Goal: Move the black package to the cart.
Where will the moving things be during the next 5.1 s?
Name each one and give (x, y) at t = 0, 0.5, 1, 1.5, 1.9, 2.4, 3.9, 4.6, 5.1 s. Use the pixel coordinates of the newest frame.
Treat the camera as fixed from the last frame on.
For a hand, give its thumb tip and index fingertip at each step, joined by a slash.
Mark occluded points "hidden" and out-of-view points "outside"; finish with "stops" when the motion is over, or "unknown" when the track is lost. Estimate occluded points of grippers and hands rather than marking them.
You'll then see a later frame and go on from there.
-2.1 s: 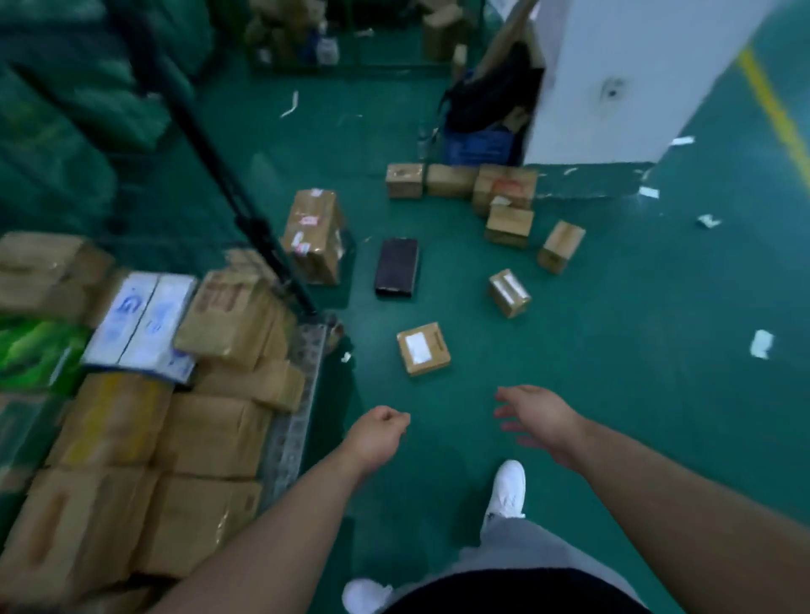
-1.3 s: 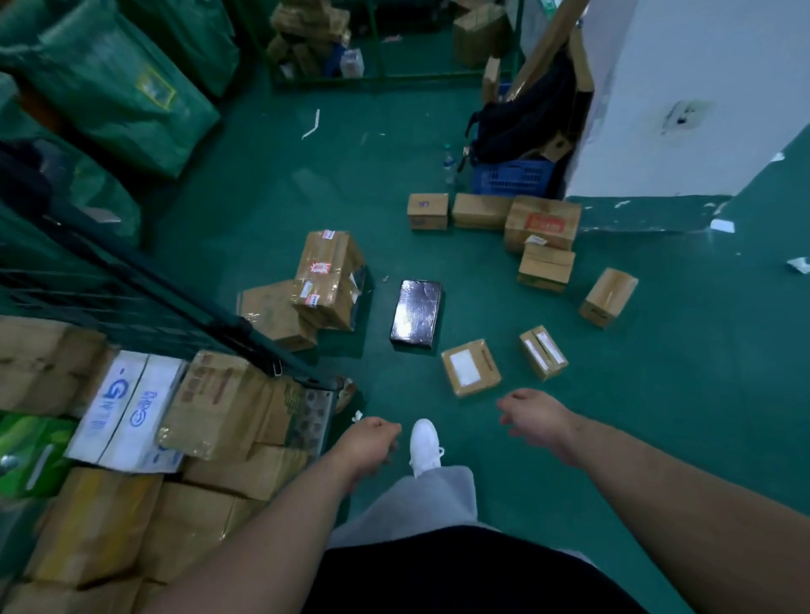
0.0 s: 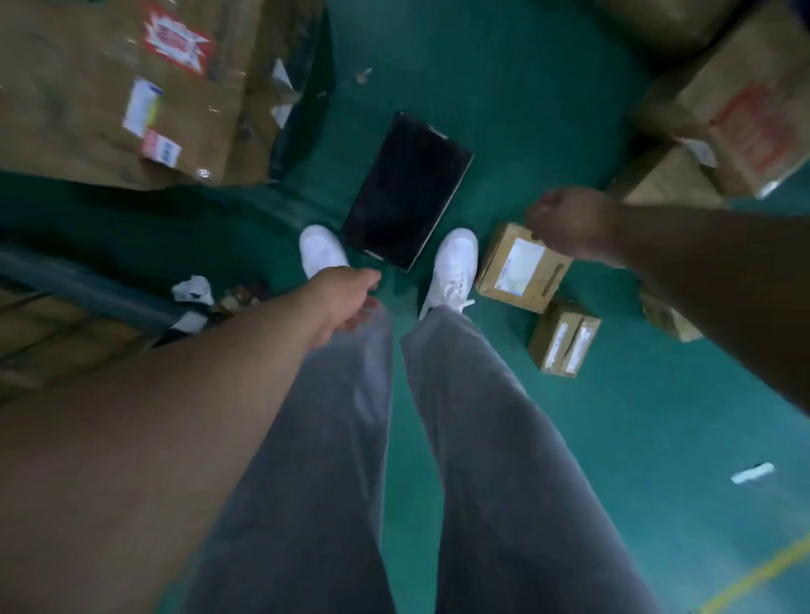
flat black wrapped package: (408, 191) (409, 183) (410, 224) (415, 359) outside outside outside outside outside
left hand: (378, 273)/(379, 289) (393, 257)/(394, 260) (350, 256)/(350, 257) (178, 591)/(201, 572) outside outside outside outside outside

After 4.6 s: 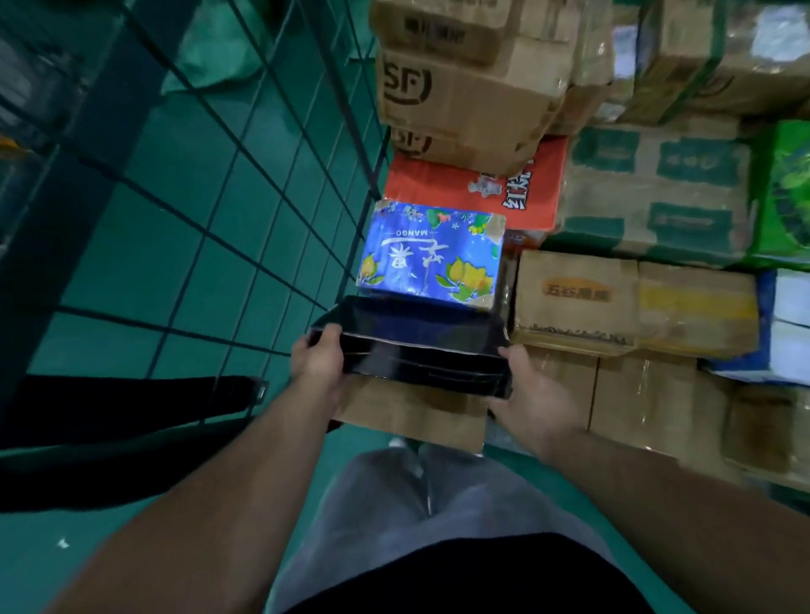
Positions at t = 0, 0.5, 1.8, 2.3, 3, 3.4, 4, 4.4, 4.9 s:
flat black wrapped package: (415, 347) (414, 330) (417, 308) (429, 319) (418, 318) (412, 313) (412, 313) (412, 313) hidden
left hand: (342, 323)/(338, 333) (335, 293)/(327, 306) (426, 428)/(409, 355) (435, 363)/(411, 328) (393, 355)/(371, 299) (422, 384)/(418, 368) (536, 563)/(529, 555) outside outside
right hand: (484, 391)/(502, 353) (486, 374)/(509, 328) (491, 344)/(506, 306) (501, 353)/(518, 320) (488, 348)/(502, 299) (529, 391)/(533, 381) outside outside outside

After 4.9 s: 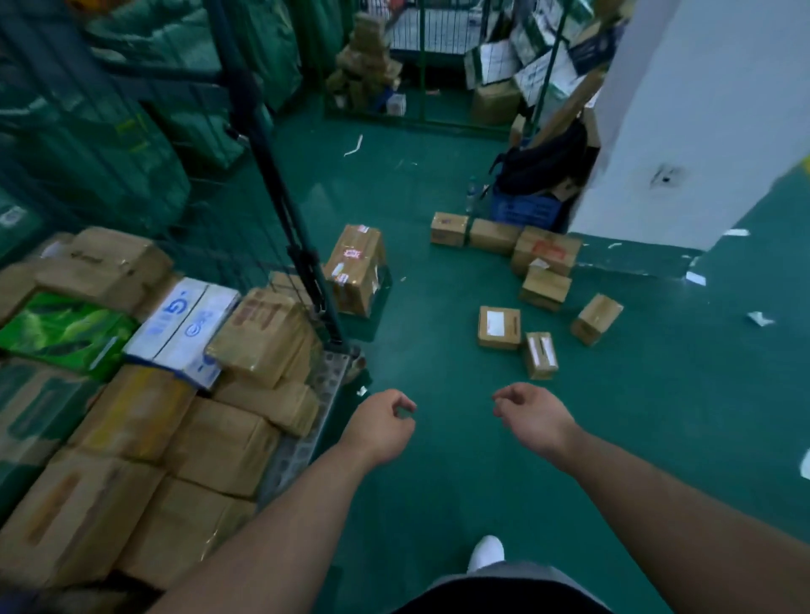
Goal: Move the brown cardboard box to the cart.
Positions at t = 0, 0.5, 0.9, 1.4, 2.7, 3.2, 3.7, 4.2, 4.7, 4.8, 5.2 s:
large HYNAUT cardboard box with red stickers: (356, 268) (356, 268) (356, 268) (356, 268) (352, 261) (350, 229) (352, 192) (415, 275) (352, 362) (326, 376) (231, 440)
left hand: (405, 417)/(414, 410) (389, 326)/(394, 324) (391, 233)/(399, 232) (380, 184)/(382, 188) unknown
right hand: (501, 402)/(491, 401) (467, 293)/(460, 297) (470, 217)/(465, 223) (455, 165)/(459, 175) (392, 234)/(390, 234) (369, 194)/(359, 197) (363, 142)/(350, 146) (405, 215)/(386, 225) (330, 286)/(294, 295) (299, 305)/(281, 315) (184, 362)/(173, 371)

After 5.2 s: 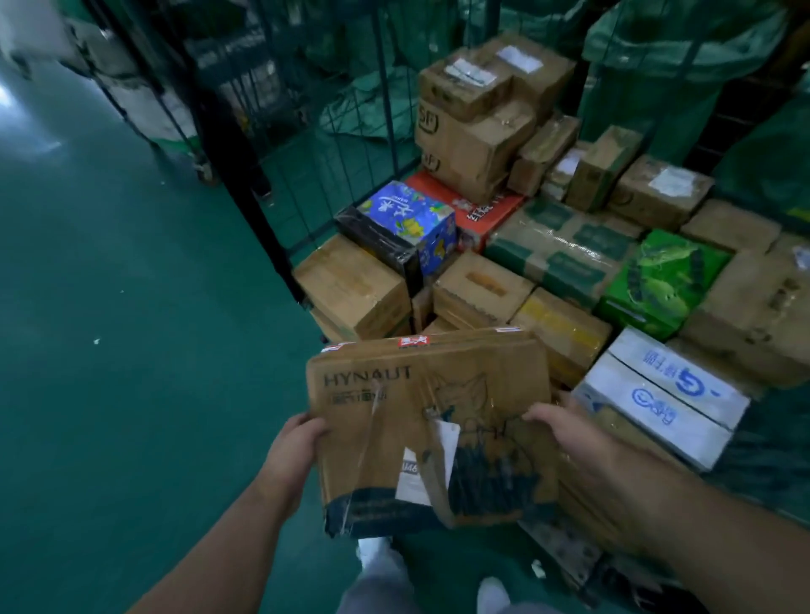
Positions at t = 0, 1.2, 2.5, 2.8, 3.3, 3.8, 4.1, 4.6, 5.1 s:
large HYNAUT cardboard box with red stickers: (433, 430) (550, 234) (577, 246) (576, 248) (574, 244) (574, 244) (574, 244) hidden hidden
left hand: (328, 427)/(332, 412) (484, 167)/(489, 174) (507, 191)/(503, 189) (509, 200)/(502, 198) (474, 271)/(471, 276) (490, 366)/(478, 373) (468, 517)/(456, 511) outside outside
right hand: (515, 409)/(525, 391) (611, 220)/(625, 238) (618, 245)/(629, 253) (622, 248)/(636, 253) (525, 328)/(519, 338) (455, 457)/(448, 450) (410, 606)/(397, 596) outside outside

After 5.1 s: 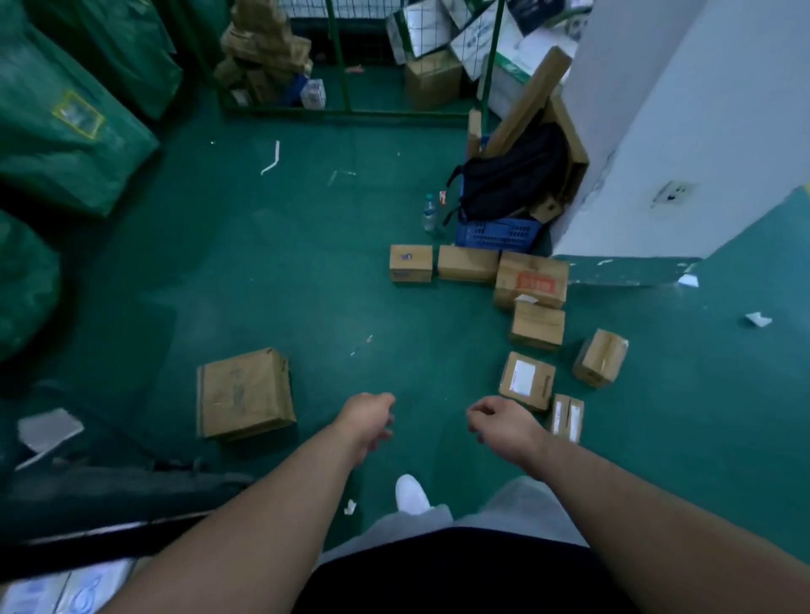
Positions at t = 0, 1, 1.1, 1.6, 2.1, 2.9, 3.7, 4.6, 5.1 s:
small cardboard box marked UA: (410, 262) (410, 262) (410, 262) (410, 262) (410, 262) (412, 242) (394, 168) (366, 383) (396, 612)
left hand: (389, 400)/(392, 407) (304, 231)/(305, 235) (316, 204)/(315, 207) (388, 177)/(387, 178) (399, 224)/(394, 233) (393, 225)/(393, 228) (339, 130)/(359, 159) (414, 414)/(396, 388) outside
right hand: (474, 413)/(469, 422) (357, 206)/(360, 217) (373, 198)/(375, 209) (442, 186)/(440, 194) (442, 240)/(442, 246) (426, 218)/(429, 229) (387, 94)/(398, 130) (340, 265)/(346, 321) (343, 516)/(363, 532)

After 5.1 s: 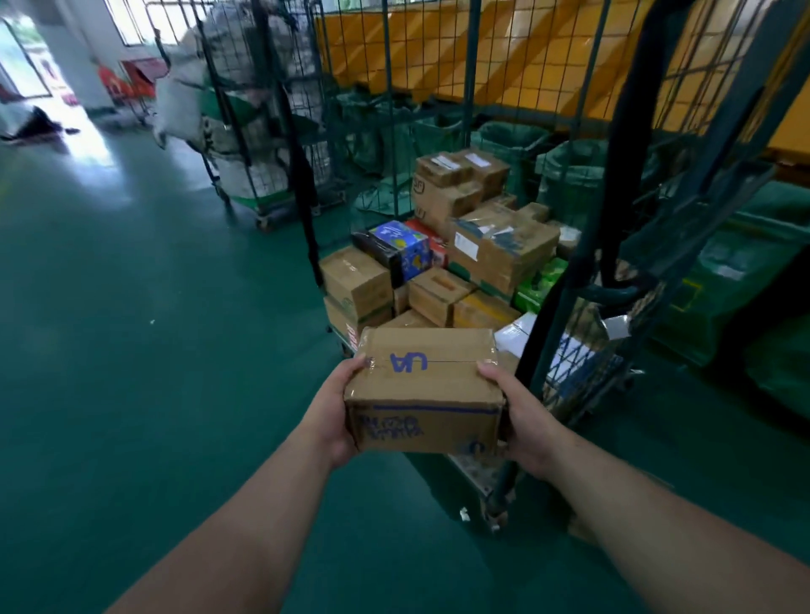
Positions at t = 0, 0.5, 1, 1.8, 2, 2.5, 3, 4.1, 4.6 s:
small cardboard box marked UA: (424, 389) (391, 331) (359, 302) (374, 269) (390, 272) (397, 308) (409, 313) hidden hidden
left hand: (368, 359)/(389, 373) (340, 296)/(361, 313) (322, 270)/(329, 287) (354, 243)/(355, 253) (371, 245)/(373, 254) (380, 288)/(380, 296) (390, 301)/(395, 301) (371, 379)/(367, 381) (342, 539)/(339, 539)
right hand: (479, 365)/(464, 383) (423, 302)/(422, 321) (382, 273)/(381, 297) (382, 247)/(384, 265) (400, 249)/(404, 271) (407, 296)/(408, 306) (407, 315)/(416, 322) (325, 412)/(325, 411) outside/(246, 605)

